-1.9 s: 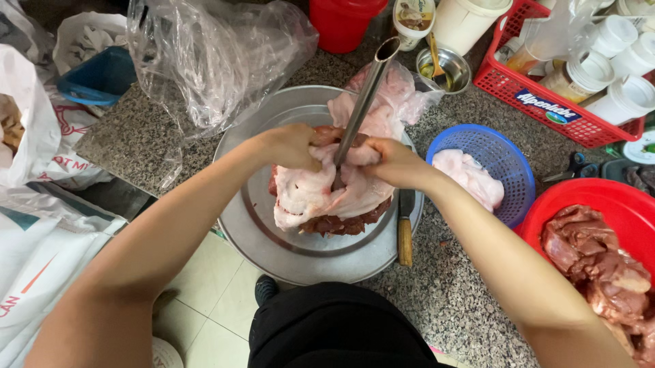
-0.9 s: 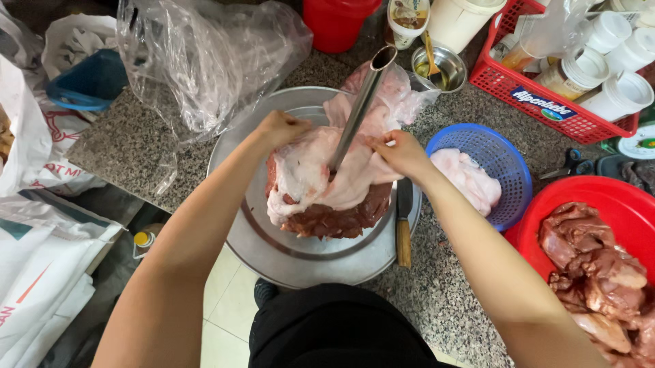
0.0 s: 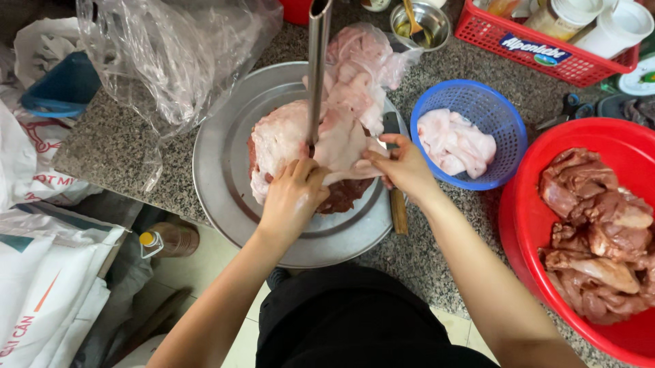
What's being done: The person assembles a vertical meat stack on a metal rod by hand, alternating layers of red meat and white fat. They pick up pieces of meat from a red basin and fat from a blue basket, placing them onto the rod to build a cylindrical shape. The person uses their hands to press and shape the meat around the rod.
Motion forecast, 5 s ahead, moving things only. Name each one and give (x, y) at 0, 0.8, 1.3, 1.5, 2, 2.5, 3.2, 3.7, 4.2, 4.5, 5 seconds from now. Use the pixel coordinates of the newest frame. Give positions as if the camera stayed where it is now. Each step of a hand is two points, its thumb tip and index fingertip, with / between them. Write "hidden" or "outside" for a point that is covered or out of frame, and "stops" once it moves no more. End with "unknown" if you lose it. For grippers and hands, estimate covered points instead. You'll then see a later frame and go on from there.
wide sheet of white fat: (309, 145) (296, 158) (294, 150) (298, 148) (298, 161) (283, 141) (315, 139) stops
large flat slice of red meat: (575, 182) (575, 182) (575, 182) (575, 182) (575, 182) (575, 182) (575, 182) (575, 182) (569, 171) (584, 171) (545, 229)
left hand: (322, 191)/(325, 173) (265, 215)/(265, 205) (258, 204)/(250, 188) (254, 204)/(252, 198) (276, 122)/(276, 99) (256, 182)/(250, 167) (315, 217)/(323, 206) (432, 220)/(439, 209) (456, 241)/(460, 224) (447, 236)/(451, 220) (511, 242)/(518, 232)
right hand: (367, 156)/(377, 141) (356, 171)/(353, 157) (321, 196)/(309, 189) (311, 196)/(301, 192) (312, 188)/(301, 186) (287, 193)/(272, 175) (456, 221)/(457, 209) (560, 230)/(560, 219) (530, 191)/(536, 186) (565, 184)/(566, 177) (567, 215)/(571, 211)

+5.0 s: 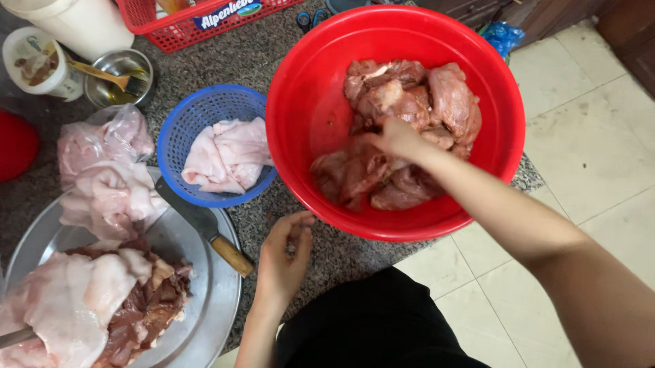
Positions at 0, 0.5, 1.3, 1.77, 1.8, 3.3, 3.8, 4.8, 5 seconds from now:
large flat slice of red meat: (353, 172) (352, 158) (352, 111) (240, 148) (212, 171) outside (65, 341) (77, 320) (67, 323)
left hand: (307, 231)/(307, 216) (292, 246)/(291, 228) (310, 234)/(309, 216) (281, 215)/(230, 177) (273, 218)/(220, 180) outside outside (4, 307)/(27, 312) outside/(4, 330)
right hand: (365, 141)/(372, 129) (357, 171)/(340, 154) (359, 67)/(354, 73) (196, 18)/(201, 32) (159, 36)/(172, 50) outside outside (68, 248)/(97, 236) (79, 241)/(106, 244)

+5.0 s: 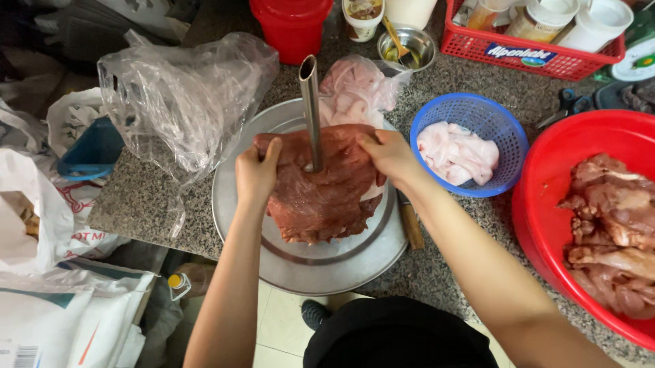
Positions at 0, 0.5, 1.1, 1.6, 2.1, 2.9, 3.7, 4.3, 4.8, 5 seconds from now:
large flat slice of red meat: (319, 186) (343, 177) (342, 170) (348, 165) (353, 157) (338, 173) (452, 166) stops
meat slice with pale fatty side: (616, 260) (616, 260) (616, 260) (616, 260) (616, 260) (616, 260) (616, 260) (616, 260) (616, 260) (592, 248)
left hand: (278, 142)/(270, 161) (279, 154)/(260, 151) (326, 144)/(323, 137) (325, 144)/(318, 142) (306, 122)/(308, 115) (316, 165)/(322, 135) (321, 234)/(320, 220) (510, 222)/(520, 219) (568, 236)/(570, 233) (568, 231)/(569, 229)
right hand: (360, 138)/(361, 151) (389, 150)/(395, 151) (359, 174)/(376, 155) (360, 182)/(381, 154) (390, 172)/(402, 151) (332, 173)/(329, 149) (520, 184)/(516, 175) (650, 269)/(645, 255) outside (623, 267)/(630, 238)

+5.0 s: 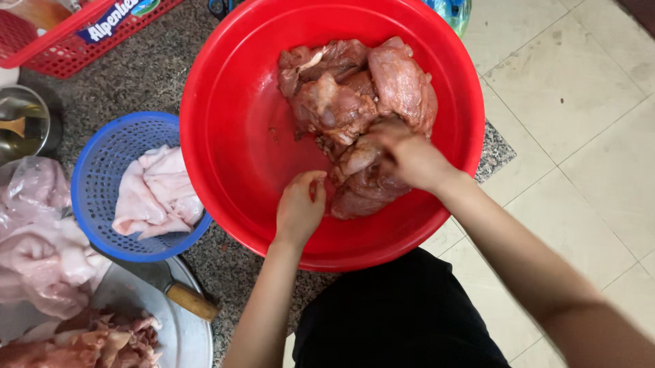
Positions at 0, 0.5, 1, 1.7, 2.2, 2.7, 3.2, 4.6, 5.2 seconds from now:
meat slice with pale fatty side: (363, 153) (361, 135) (353, 100) (256, 131) (268, 128) (262, 132) (274, 133) (274, 133) (280, 117)
thick red meat piece with fat patch: (333, 106) (333, 106) (333, 106) (321, 140) (334, 134) (350, 134) (405, 133) (334, 184) (330, 187)
left hand: (320, 181)/(323, 173) (312, 177)/(315, 169) (311, 176)/(311, 162) (264, 180)/(224, 159) (271, 176)/(235, 156) (288, 173)/(263, 156) (349, 180)/(336, 140) (332, 213)/(315, 200) (300, 163)/(300, 130)
right hand: (385, 164)/(367, 136) (377, 134)/(364, 136) (362, 69)/(337, 60) (314, 130)/(320, 132) (328, 160)/(336, 118) (338, 119)/(333, 112) (411, 127)/(387, 122) (351, 212)/(341, 193) (333, 172)/(321, 128)

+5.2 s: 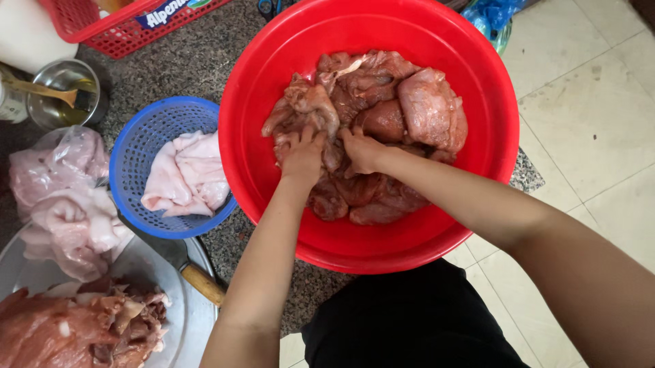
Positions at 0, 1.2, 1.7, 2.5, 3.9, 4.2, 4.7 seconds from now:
meat slice with pale fatty side: (305, 118) (305, 138) (312, 143) (293, 125) stops
thick red meat piece with fat patch: (343, 191) hidden hidden (314, 189) hidden hidden (313, 174)
pale pink piece of fat: (194, 172) (194, 172) (194, 172) (194, 172) (215, 156) (219, 147) (203, 167)
left hand: (317, 164)/(322, 132) (283, 121)/(269, 108) (293, 132)/(282, 119) (263, 237)/(262, 224) (174, 359)/(168, 345) (176, 357)/(171, 344) (181, 357)/(177, 342)
right hand: (348, 177)/(342, 133) (335, 101)/(330, 82) (345, 114)/(347, 93) (333, 187)/(328, 178) (245, 163)/(233, 159) (249, 151)/(248, 144) (226, 162)/(226, 135)

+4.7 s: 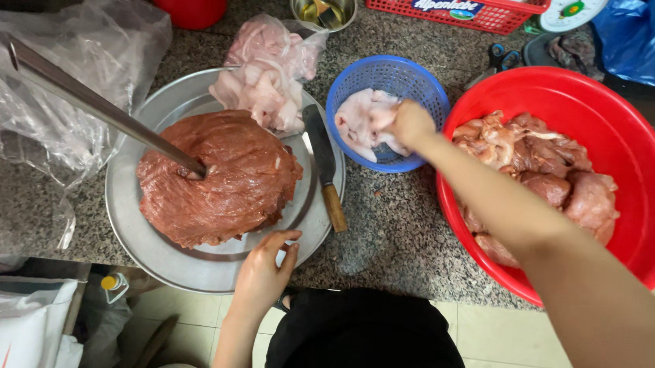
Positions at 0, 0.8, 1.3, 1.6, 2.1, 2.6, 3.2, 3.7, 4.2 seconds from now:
pale pink piece of fat: (385, 125) (407, 133) (402, 127) (391, 133) (391, 129) (402, 119) (378, 126) (259, 229) (187, 247)
left hand: (294, 250)/(296, 237) (316, 247)/(319, 233) (308, 247)/(310, 233) (310, 244)/(312, 229) (308, 240)/(310, 225) (313, 237)/(315, 222) (366, 156)/(349, 109) (283, 155)/(296, 158) (229, 167)/(245, 162)
right hand: (382, 133)/(396, 115) (400, 125)/(406, 119) (378, 158)/(381, 158) (407, 146)/(410, 135) (403, 117)/(410, 117) (408, 106)/(407, 107) (401, 71)/(405, 91) (331, 161)/(324, 125) (246, 244)/(253, 196)

